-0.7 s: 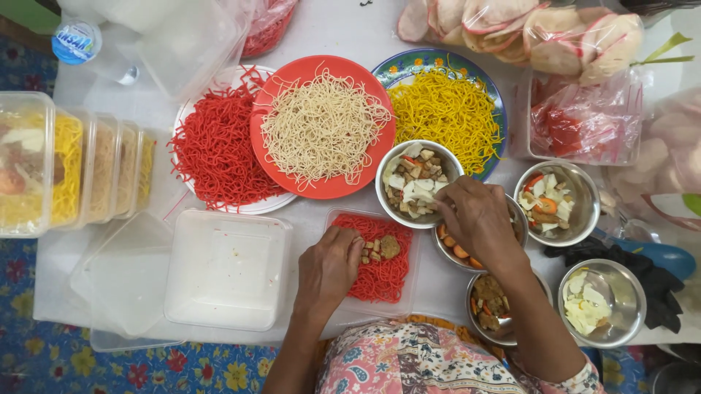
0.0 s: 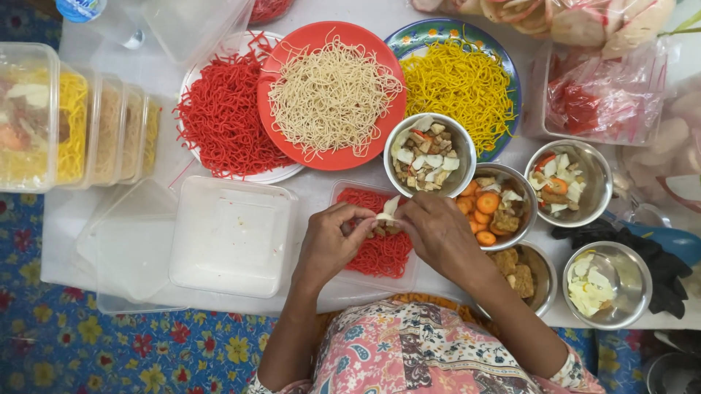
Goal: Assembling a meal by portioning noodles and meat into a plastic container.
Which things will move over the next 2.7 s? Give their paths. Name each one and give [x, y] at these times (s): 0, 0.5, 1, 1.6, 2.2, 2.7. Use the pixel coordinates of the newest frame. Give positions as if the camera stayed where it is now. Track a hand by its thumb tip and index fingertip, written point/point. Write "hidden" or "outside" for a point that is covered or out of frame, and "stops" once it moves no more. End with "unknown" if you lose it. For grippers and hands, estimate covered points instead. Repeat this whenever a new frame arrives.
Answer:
white slice of egg topping: [389, 210] [382, 209] [398, 222] [402, 231] [389, 240] [376, 234]
left hand: [374, 222]/[377, 213] [371, 213]/[370, 208] [375, 215]/[375, 222] [352, 213]/[362, 210] [376, 247]/[379, 243] [365, 241]/[358, 248]
right hand: [397, 223]/[400, 219] [402, 224]/[406, 223] [412, 236]/[416, 234] [412, 233]/[414, 231] [400, 243]/[399, 240] [390, 238]/[395, 236]

